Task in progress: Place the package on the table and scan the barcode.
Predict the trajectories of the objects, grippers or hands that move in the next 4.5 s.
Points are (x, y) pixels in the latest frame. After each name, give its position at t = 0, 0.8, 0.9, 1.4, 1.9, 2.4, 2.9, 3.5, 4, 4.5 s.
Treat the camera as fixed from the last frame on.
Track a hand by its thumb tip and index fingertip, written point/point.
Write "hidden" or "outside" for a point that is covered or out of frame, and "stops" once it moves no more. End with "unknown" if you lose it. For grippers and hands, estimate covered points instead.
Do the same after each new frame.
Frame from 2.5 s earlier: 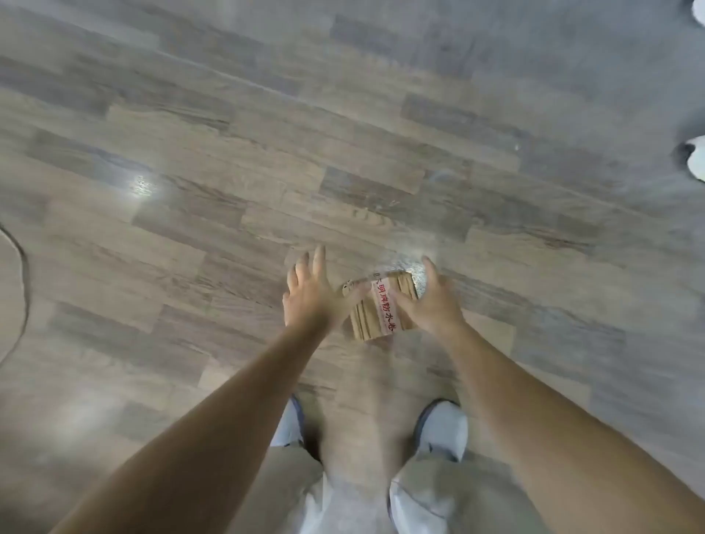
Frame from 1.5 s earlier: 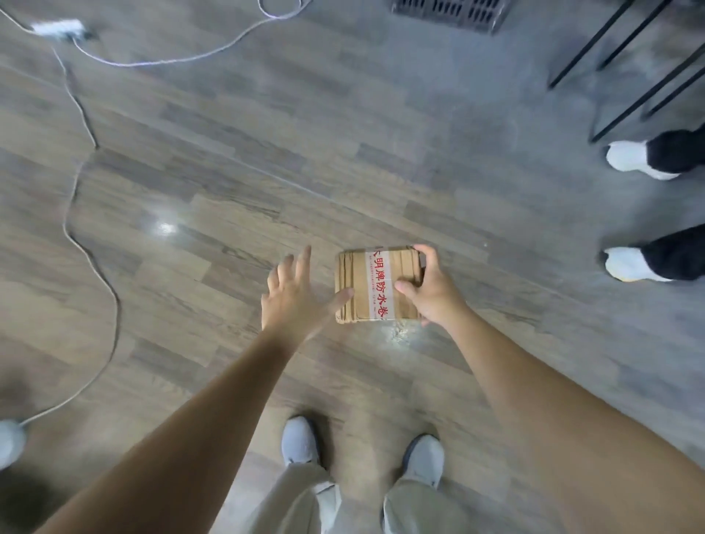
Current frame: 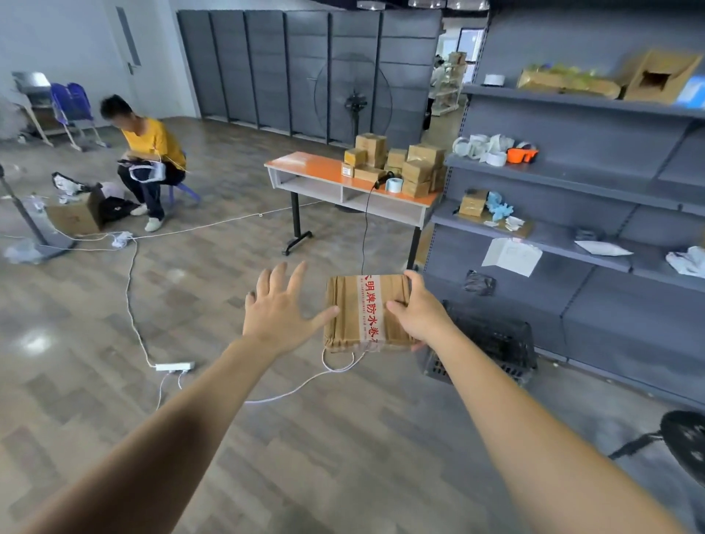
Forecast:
cardboard package with red-lettered tape: (369, 313) (335, 194) (339, 187) (346, 159) (353, 146) (369, 153) stops
left hand: (335, 305)/(300, 258) (318, 184)/(306, 165) (322, 175)/(311, 159) (333, 152)/(325, 139) (337, 132)/(333, 128) (358, 147)/(355, 141) (361, 163)/(368, 152) (357, 161)/(366, 156) (363, 157)/(368, 156) (363, 155)/(367, 153)
right hand: (390, 298)/(405, 269) (347, 191)/(359, 179) (349, 184)/(360, 174) (356, 159)/(364, 151) (362, 146)/(373, 141) (376, 152)/(386, 150) (381, 157)/(389, 160) (379, 151)/(378, 158) (381, 154)/(381, 160) (383, 156)/(381, 157)

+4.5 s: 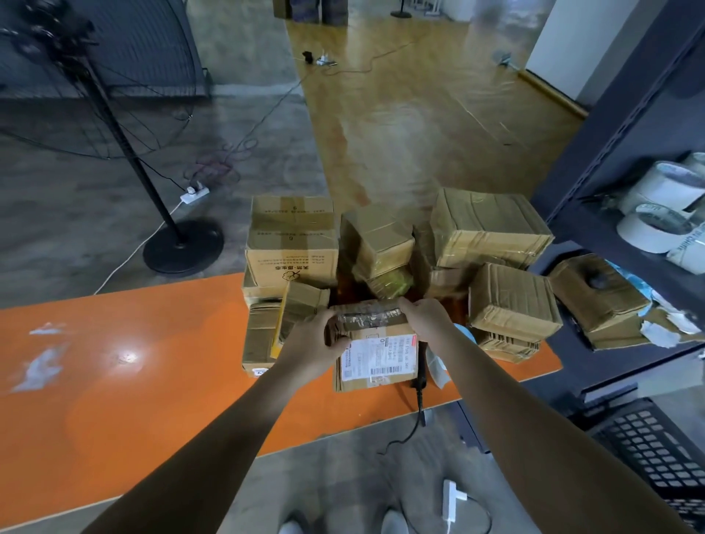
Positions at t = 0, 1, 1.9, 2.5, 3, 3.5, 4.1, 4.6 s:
cardboard package with red-lettered tape: (376, 345) (358, 332) (379, 335) (400, 337) (406, 325) (388, 336) (373, 322) (367, 295)
black barcode scanner: (420, 366) (420, 366) (420, 366) (420, 366) (420, 366) (420, 366) (417, 347) (456, 298)
small box with yellow tape: (300, 314) (287, 306) (305, 303) (327, 316) (324, 312) (330, 303) stops
left hand: (350, 339)/(336, 307) (322, 335)/(290, 304) (314, 335)/(310, 303) (330, 336)/(314, 309) (347, 312)/(340, 303) (359, 320)/(348, 320) (335, 302)/(333, 307) (337, 273)/(328, 270)
right hand: (400, 298)/(414, 318) (380, 298)/(387, 289) (412, 303)/(413, 304) (436, 305)/(440, 300) (456, 303)/(456, 296) (447, 334)/(442, 333) (408, 350)/(413, 348) (442, 300)/(444, 299)

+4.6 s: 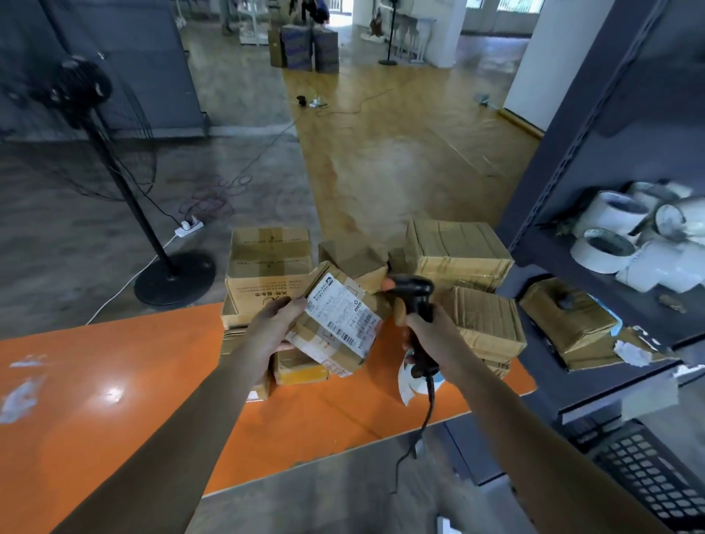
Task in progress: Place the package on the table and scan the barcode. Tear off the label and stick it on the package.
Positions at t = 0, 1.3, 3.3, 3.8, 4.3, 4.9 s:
cardboard package with red-lettered tape: (335, 319) (378, 318) hidden hidden (267, 413) (316, 401)
black barcode scanner: (416, 319) (451, 363) (376, 386) stops
small box with yellow tape: (300, 366) (300, 366) (300, 366) (293, 340) (292, 332) (298, 332)
left hand: (305, 299)/(299, 296) (353, 322)/(344, 316) unknown
right hand: (405, 322)/(408, 321) (434, 354)/(427, 366) unknown

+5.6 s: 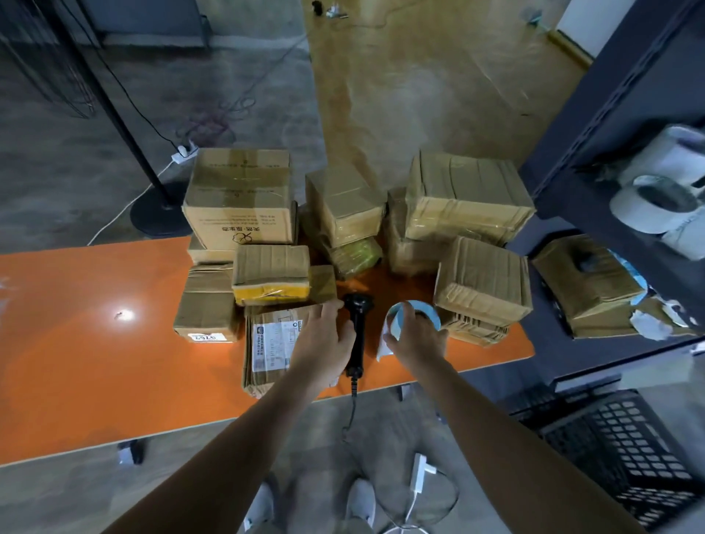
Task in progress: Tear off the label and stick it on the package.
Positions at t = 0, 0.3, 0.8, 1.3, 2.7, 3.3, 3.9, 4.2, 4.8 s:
blue label roll: (411, 325) (412, 322) (402, 309) (381, 299) (365, 290) (389, 299) (401, 313) (395, 314) (398, 326)
small white label: hidden hidden hidden hidden (389, 279) (381, 286) (380, 290) (349, 283) (332, 311)
left hand: (348, 317)/(341, 299) (358, 324)/(356, 315) (389, 287)/(385, 292) (379, 276)/(367, 271) (362, 268)/(355, 266) (365, 255)/(368, 257) (367, 278)/(368, 280) (332, 275)/(334, 274) (315, 303)/(317, 307)
right hand: (389, 332)/(404, 304) (409, 326)/(412, 296) (412, 312)/(416, 279) (408, 303)/(404, 289) (421, 284)/(419, 288) (398, 286)/(394, 293) (406, 306)/(398, 290) (399, 309)/(401, 271) (383, 341)/(394, 325)

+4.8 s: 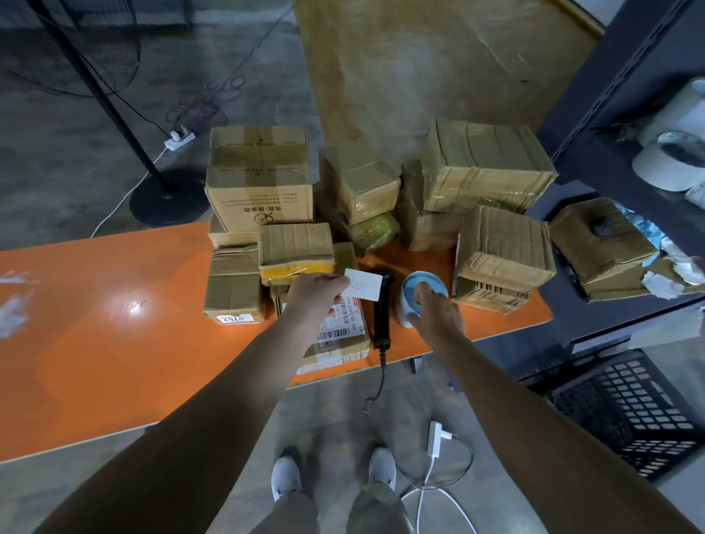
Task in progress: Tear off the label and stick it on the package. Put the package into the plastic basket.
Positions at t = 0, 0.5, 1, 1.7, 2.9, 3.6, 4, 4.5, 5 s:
cardboard package with red-lettered tape: (328, 330) (328, 330) (328, 330) (314, 331) (349, 327) outside outside outside outside
small white label: (362, 284) (339, 297) (325, 305) (309, 311) (345, 312) outside outside outside outside
left hand: (345, 278)/(348, 281) (323, 294)/(322, 296) (312, 307)/(310, 304) (293, 308)/(279, 302) (315, 310)/(312, 303) outside/(667, 508) outside outside outside
right hand: (408, 313)/(418, 297) (362, 285)/(360, 295) (339, 300)/(341, 300) (321, 303)/(327, 303) (365, 306)/(386, 300) outside outside outside outside

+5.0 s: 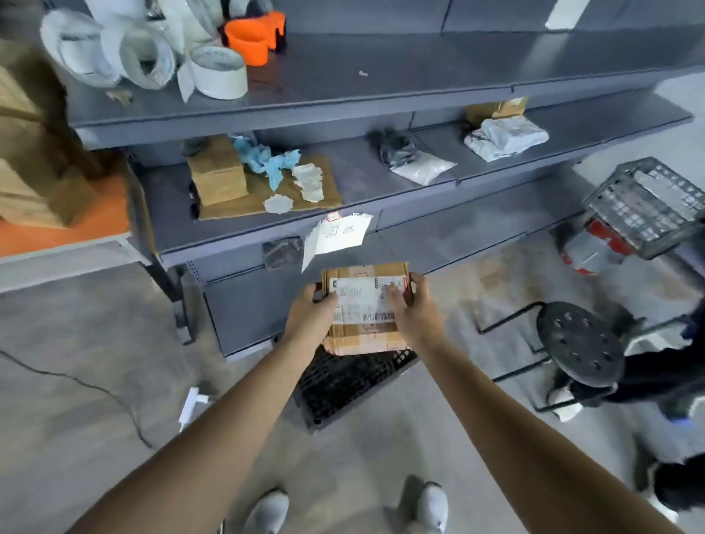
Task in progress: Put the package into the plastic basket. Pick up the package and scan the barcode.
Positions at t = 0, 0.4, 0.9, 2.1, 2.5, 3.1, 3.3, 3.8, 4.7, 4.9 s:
cardboard package with red-lettered tape: (367, 308) (364, 332) (334, 360) (320, 367) (320, 367) (320, 367) (320, 367) hidden hidden hidden
small white label: (359, 293) (354, 323) (327, 355) hidden hidden hidden hidden hidden hidden hidden
left hand: (332, 291)/(329, 288) (337, 333)/(340, 330) (315, 361)/(314, 358) (329, 359)/(316, 340) (312, 310)/(278, 274) outside unknown
right hand: (391, 287)/(400, 279) (376, 311)/(380, 300) (340, 346)/(345, 335) (329, 341)/(332, 327) (337, 294)/(332, 261) outside outside outside outside outside

